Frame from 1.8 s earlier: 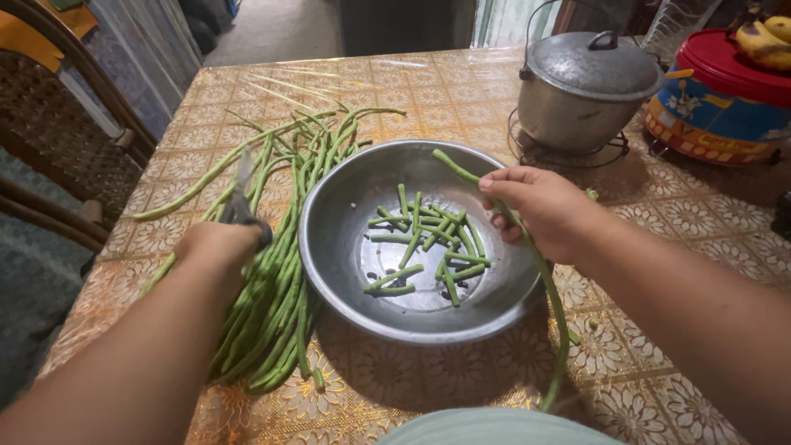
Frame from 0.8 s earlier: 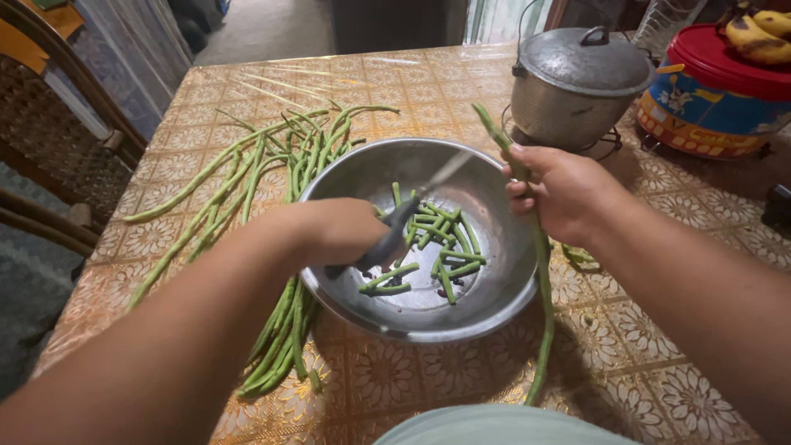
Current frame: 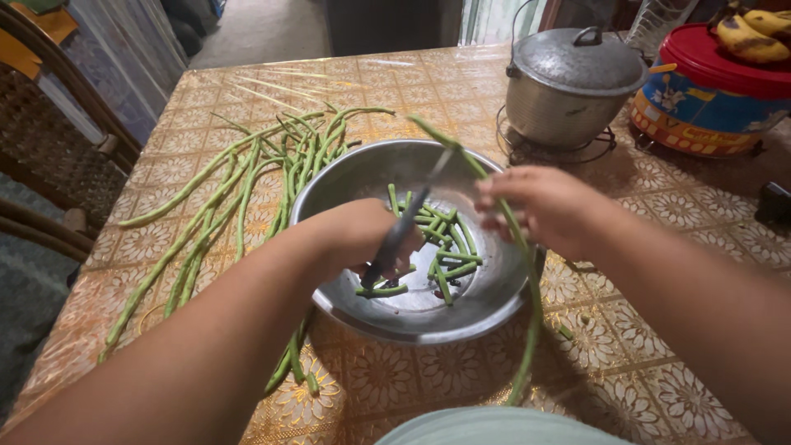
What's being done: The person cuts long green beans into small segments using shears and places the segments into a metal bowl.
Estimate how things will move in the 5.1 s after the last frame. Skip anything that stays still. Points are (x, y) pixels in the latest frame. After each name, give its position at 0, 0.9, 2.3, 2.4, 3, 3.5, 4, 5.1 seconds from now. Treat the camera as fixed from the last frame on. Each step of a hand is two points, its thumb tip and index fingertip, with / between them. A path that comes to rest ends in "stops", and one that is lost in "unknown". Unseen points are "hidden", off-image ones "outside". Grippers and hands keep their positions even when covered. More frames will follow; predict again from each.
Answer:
dark-handled kitchen shears: (414, 208) (425, 210) (425, 213) (426, 213) (455, 219) (457, 210) (430, 203) (456, 214)
long green bean: (526, 253) (548, 241) (548, 231) (554, 237) (543, 237) (542, 236) (520, 210) (523, 220)
left hand: (420, 242)/(414, 255) (428, 265)/(412, 277) (428, 266)/(420, 278) (426, 267)/(418, 283) (448, 279)/(429, 293) (453, 269)/(444, 285) (441, 259)/(433, 270) (458, 276)/(446, 288)
right hand: (483, 180)/(481, 193) (519, 178)/(517, 177) (507, 196)/(502, 192) (509, 192)/(504, 189) (508, 177)/(499, 176) (495, 172)/(488, 174) (501, 192)/(498, 190) (494, 176)/(492, 171)

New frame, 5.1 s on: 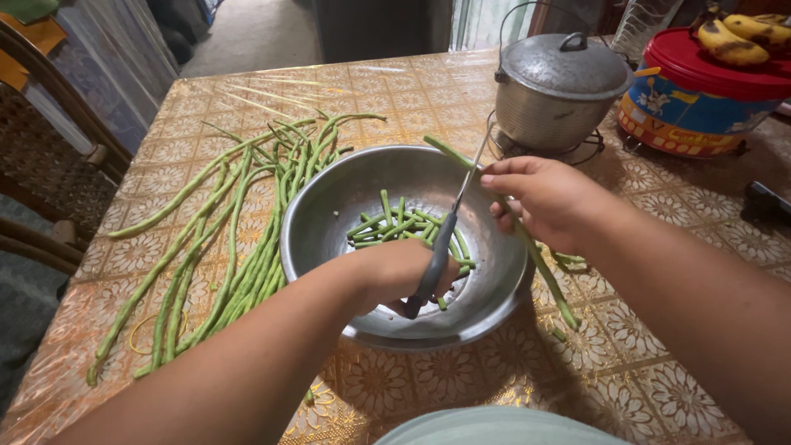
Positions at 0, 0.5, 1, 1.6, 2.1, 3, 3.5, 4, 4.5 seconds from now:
dark-handled kitchen shears: (450, 219) (421, 203) (422, 205) (423, 207) (451, 219) (420, 204) (435, 211) (447, 208) (430, 203)
long green bean: (517, 222) (483, 195) (499, 203) (512, 201) (502, 198) (460, 172) (492, 168) (472, 165) (448, 159)
left hand: (453, 281)/(441, 292) (436, 258)/(430, 268) (436, 263)/(433, 272) (440, 262)/(434, 273) (454, 281)/(445, 295) (434, 261)/(429, 270) (450, 264)/(442, 275) (456, 266)/(452, 278) (445, 261)/(437, 271)
right hand: (487, 179)/(485, 175) (489, 195)/(485, 198) (494, 194)/(490, 197) (499, 187)/(495, 188) (488, 185)/(486, 183) (492, 190)/(492, 194) (503, 176)/(502, 184) (487, 177)/(487, 180) (491, 178)/(491, 179)

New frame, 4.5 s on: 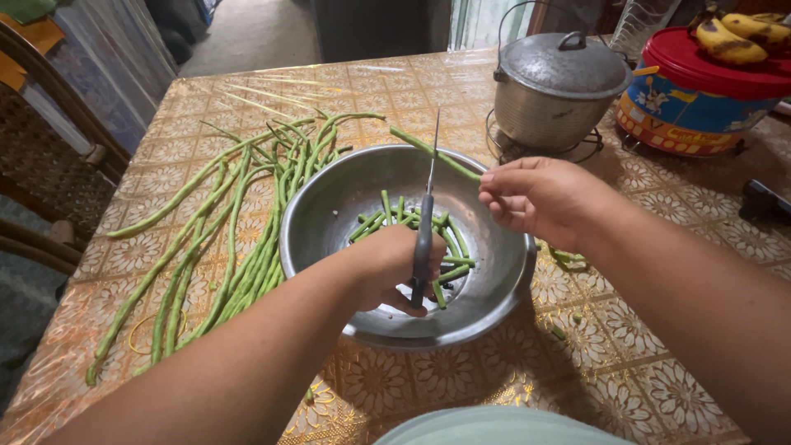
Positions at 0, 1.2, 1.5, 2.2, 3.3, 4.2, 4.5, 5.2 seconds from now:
dark-handled kitchen shears: (428, 203) (459, 222) (463, 215) (465, 214) (301, 183) (206, 203) (237, 105) (391, 101)
long green bean: (445, 158) (478, 132) (460, 153) (454, 142) hidden hidden hidden hidden
long green bean: (234, 221) (234, 221) (234, 221) (234, 221) hidden (234, 211) (289, 157) (395, 221)
left hand: (443, 261)/(435, 271) (460, 285)/(449, 298) (468, 277)/(460, 295) (474, 275)/(470, 293) (326, 196)/(334, 204) (236, 232)/(226, 243) (274, 119)/(273, 123) (422, 137)/(428, 147)
right hand: (488, 177)/(489, 178) (514, 148)/(504, 154) (496, 163)/(489, 165) (484, 156)/(483, 157) (570, 198)/(564, 197) (498, 163)/(496, 161) (451, 176)/(449, 165) (408, 239)/(399, 223)

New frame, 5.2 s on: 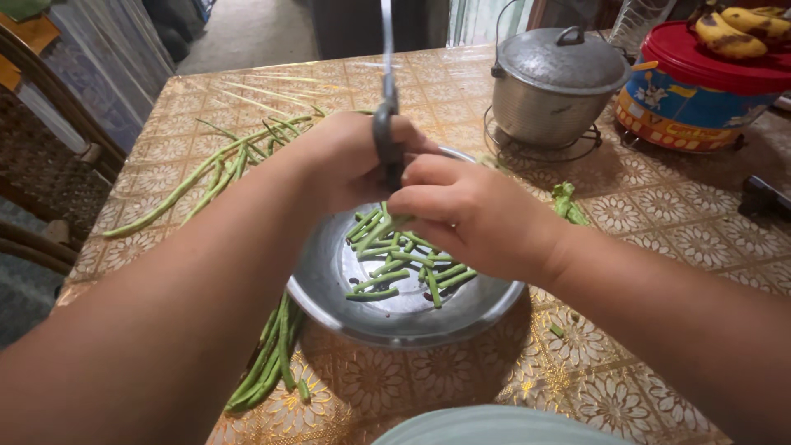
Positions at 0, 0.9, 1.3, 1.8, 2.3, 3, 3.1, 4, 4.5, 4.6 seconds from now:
dark-handled kitchen shears: (389, 96) (519, 198) (561, 207) (576, 226) (554, 157) (401, 137) (412, 163) (443, 178) (410, 153) (403, 147)
long green bean: (393, 218) (588, 238) (605, 257) (605, 270) (611, 253) (557, 163) (556, 163) (512, 162) (516, 146) (515, 146)
left hand: (421, 133)/(426, 144) (487, 233)/(457, 239) (525, 241)/(492, 256) (541, 276)/(527, 293) (578, 208)/(561, 223) (435, 174)/(443, 178) (436, 209)/(440, 218) (457, 242)/(456, 251) (441, 209)/(451, 215) (438, 205)/(448, 209)
right hand: (406, 237)/(397, 220) (617, 149)/(611, 147) (630, 178)/(626, 179) (630, 194)/(628, 200) (609, 188)/(596, 191) (527, 151)/(513, 148) (522, 133)/(506, 134) (485, 173)/(485, 155) (515, 163)/(513, 142) (520, 168)/(512, 156)

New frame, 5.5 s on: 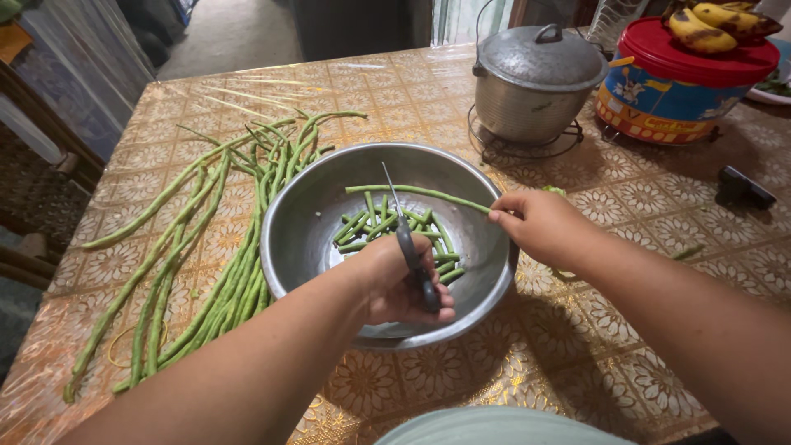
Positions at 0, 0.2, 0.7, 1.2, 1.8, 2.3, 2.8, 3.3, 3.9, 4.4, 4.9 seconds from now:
dark-handled kitchen shears: (403, 227) (402, 226) (399, 230) (430, 217) (421, 208) (413, 216) (432, 216) (442, 215) (414, 215) stops
long green bean: (492, 211) (491, 210) (498, 201) (487, 184) (479, 198) (485, 203) (486, 184) (478, 185) (487, 192) stops
left hand: (430, 257)/(431, 270) (431, 262)/(432, 273) (433, 259)/(433, 269) (453, 266)/(447, 274) (447, 253)/(443, 267) (438, 262)/(436, 272) (450, 269)/(443, 278) (453, 273)/(452, 279) (436, 265)/(431, 275) stops
right hand: (492, 217)/(492, 217) (492, 218)/(493, 215) (496, 207)/(497, 206) (492, 185)/(480, 198) (478, 206)/(474, 211) (485, 211)/(482, 206) (487, 192)/(487, 191) (478, 191)/(478, 187) (489, 203)/(495, 203) (492, 199)/(494, 192) (492, 196)/(494, 188)

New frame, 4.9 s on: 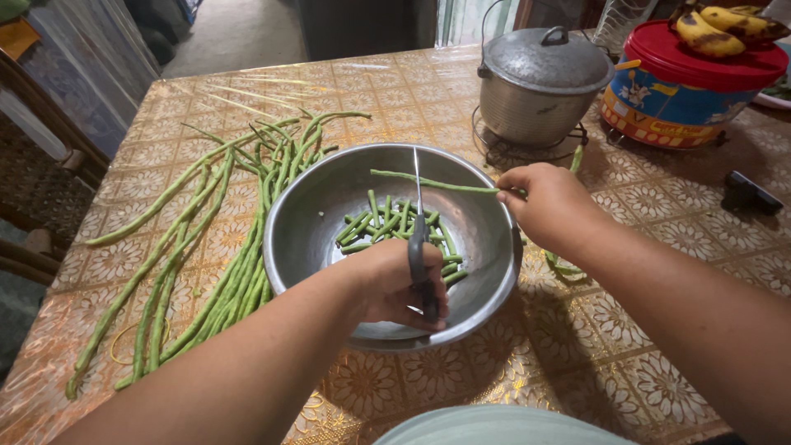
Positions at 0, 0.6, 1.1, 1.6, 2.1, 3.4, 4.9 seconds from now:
dark-handled kitchen shears: (420, 221) (430, 216) (445, 208) (425, 204) (421, 209) (439, 212) (424, 207)
long green bean: (494, 190) (507, 171) (494, 171) (478, 168) (497, 172) (467, 164) (495, 147)
left hand: (440, 271)/(437, 280) (447, 267)/(441, 272) (458, 268)/(453, 277) (444, 255)/(436, 265) (440, 262)/(435, 270) (452, 268)/(451, 278) (443, 257)/(441, 266)
right hand: (497, 197)/(499, 189) (508, 177)/(508, 175) (491, 177)/(494, 170) (521, 157)/(520, 171) (528, 154)/(527, 166) (519, 137)/(526, 133) (531, 133)/(539, 132)

